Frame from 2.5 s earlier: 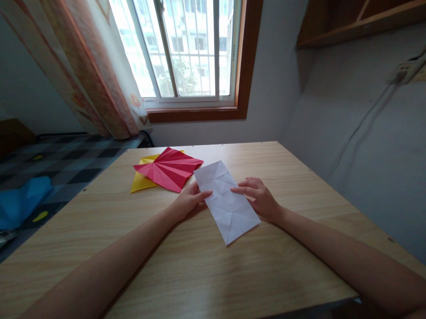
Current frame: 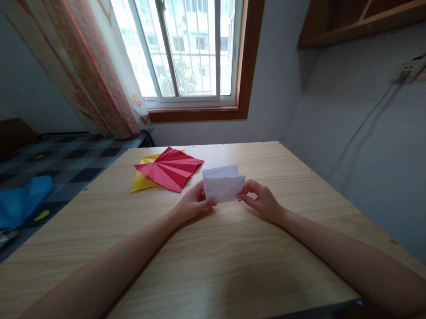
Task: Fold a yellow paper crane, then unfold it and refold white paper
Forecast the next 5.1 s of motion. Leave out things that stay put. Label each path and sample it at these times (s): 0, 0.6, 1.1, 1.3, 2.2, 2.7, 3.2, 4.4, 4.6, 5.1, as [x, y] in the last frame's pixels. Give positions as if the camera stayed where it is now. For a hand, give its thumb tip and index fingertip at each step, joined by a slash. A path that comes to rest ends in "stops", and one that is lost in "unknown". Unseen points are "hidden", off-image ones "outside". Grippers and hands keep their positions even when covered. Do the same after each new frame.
white origami paper: [223, 185] [224, 190] [224, 190] [225, 190] [227, 192] [221, 186] [224, 191] [225, 197] stops
left hand: [219, 202]/[218, 185] [218, 202]/[215, 189] [218, 201]/[215, 190] [218, 201]/[215, 191] [221, 205]/[219, 191] [216, 194]/[215, 186] [218, 196]/[217, 191] [215, 191]/[218, 194] [218, 196]/[221, 195] [220, 200]/[219, 203]
right hand: [239, 195]/[241, 194] [237, 202]/[232, 193] [235, 201]/[231, 198] [235, 200]/[231, 199] [239, 190]/[239, 204] [240, 188]/[236, 193] [237, 197]/[233, 198] stops

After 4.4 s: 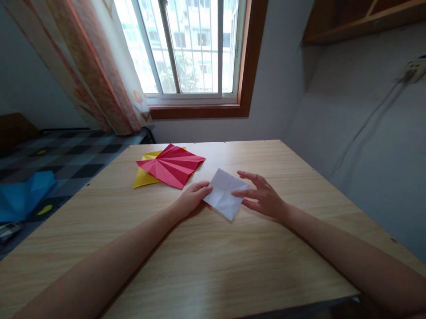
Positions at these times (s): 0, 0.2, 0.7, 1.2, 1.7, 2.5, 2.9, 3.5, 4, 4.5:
white origami paper: [226, 194] [227, 194] [227, 192] [226, 194] [228, 194] [226, 191] [225, 191] [226, 192] [232, 193] [234, 190]
left hand: [216, 188]/[219, 191] [219, 193]/[222, 192] [221, 197]/[220, 200] [225, 213]/[224, 203] [221, 198]/[222, 203] [222, 193]/[220, 199] [225, 194]/[223, 193] [227, 199]/[221, 187] [227, 197]/[222, 186] [225, 192]/[218, 205]
right hand: [241, 199]/[234, 195] [241, 197]/[235, 194] [240, 195]/[236, 196] [238, 194]/[241, 202] [238, 194]/[245, 204] [239, 192]/[242, 189] [236, 196]/[233, 192] [234, 195]/[231, 202] [233, 195]/[230, 200] [238, 188]/[235, 195]

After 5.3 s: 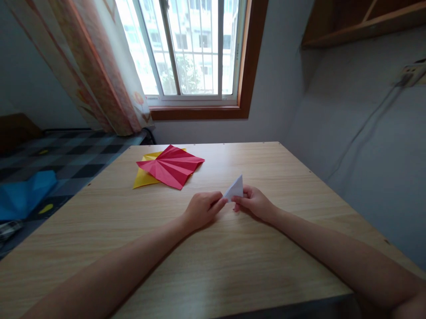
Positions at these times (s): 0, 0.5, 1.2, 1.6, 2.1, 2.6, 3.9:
left hand: [227, 200]/[219, 209] [226, 200]/[216, 209] [226, 200]/[218, 209] [226, 199]/[219, 209] [226, 202]/[215, 211] [223, 195]/[218, 209] [219, 188]/[217, 195]
right hand: [231, 199]/[232, 199] [231, 198]/[233, 199] [231, 199]/[232, 200] [232, 198]/[232, 200] [234, 194]/[233, 203] [236, 192]/[231, 198] [247, 178]/[237, 180]

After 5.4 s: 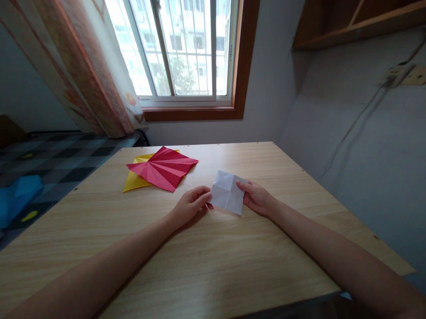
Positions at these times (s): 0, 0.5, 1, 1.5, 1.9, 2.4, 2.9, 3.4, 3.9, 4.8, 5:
white origami paper: [228, 193] [221, 197] [217, 195] [224, 182] [224, 181] [230, 177] [229, 178] [224, 182] [221, 187] [216, 175] [219, 174]
left hand: [214, 196]/[213, 200] [210, 189]/[201, 199] [206, 184]/[198, 195] [206, 183]/[200, 197] [199, 181]/[198, 188] [212, 203]/[217, 188] [216, 204]/[219, 203] [211, 198]/[213, 201] [206, 190]/[206, 194] [189, 179]/[188, 180] [190, 178]/[190, 180]
right hand: [235, 183]/[230, 182] [235, 184]/[230, 179] [230, 202]/[223, 182] [236, 180]/[231, 183] [235, 181]/[235, 184] [240, 176]/[245, 182] [241, 178]/[241, 179] [236, 179]/[236, 182] [232, 187]/[237, 184] [243, 183]/[241, 175] [248, 180]/[246, 172]

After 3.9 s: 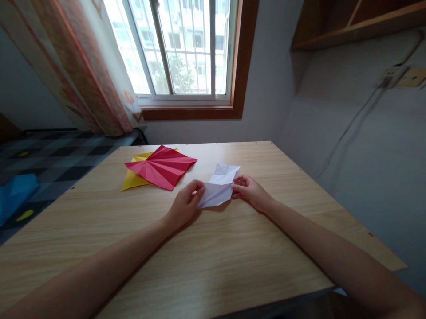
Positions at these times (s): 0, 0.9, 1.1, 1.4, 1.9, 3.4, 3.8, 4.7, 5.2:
white origami paper: [220, 186] [214, 174] [217, 172] [225, 188] [224, 191] [222, 179] [222, 188] [220, 192] [218, 188]
left hand: [204, 189]/[204, 193] [188, 178]/[186, 178] [188, 177]/[188, 179] [189, 174]/[190, 174] [205, 187]/[200, 181] [201, 190]/[201, 175] [201, 190]/[206, 184] [204, 200]/[209, 194] [208, 199]/[207, 197]
right hand: [230, 186]/[235, 182] [241, 181]/[239, 174] [246, 179]/[244, 171] [252, 180]/[246, 172] [250, 182]/[244, 175] [250, 173]/[248, 168] [243, 183]/[240, 178] [242, 189]/[240, 189] [237, 190]/[238, 190]

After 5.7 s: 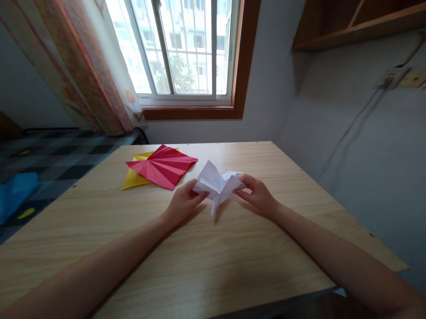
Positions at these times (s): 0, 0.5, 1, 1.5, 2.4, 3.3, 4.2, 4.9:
white origami paper: [218, 186] [218, 187] [221, 183] [219, 184] [219, 188] [219, 190] [220, 204] [223, 219]
left hand: [209, 193]/[204, 193] [211, 192]/[200, 170] [210, 190]/[207, 172] [219, 200]/[219, 201] [217, 206]/[222, 200] [217, 198]/[220, 200] [215, 196]/[214, 188] [220, 200]/[209, 209]
right hand: [234, 191]/[235, 187] [229, 193]/[229, 186] [232, 188]/[232, 185] [230, 191]/[229, 192] [228, 195]/[226, 192] [228, 192]/[229, 181] [226, 198]/[223, 198] [225, 204]/[230, 210]

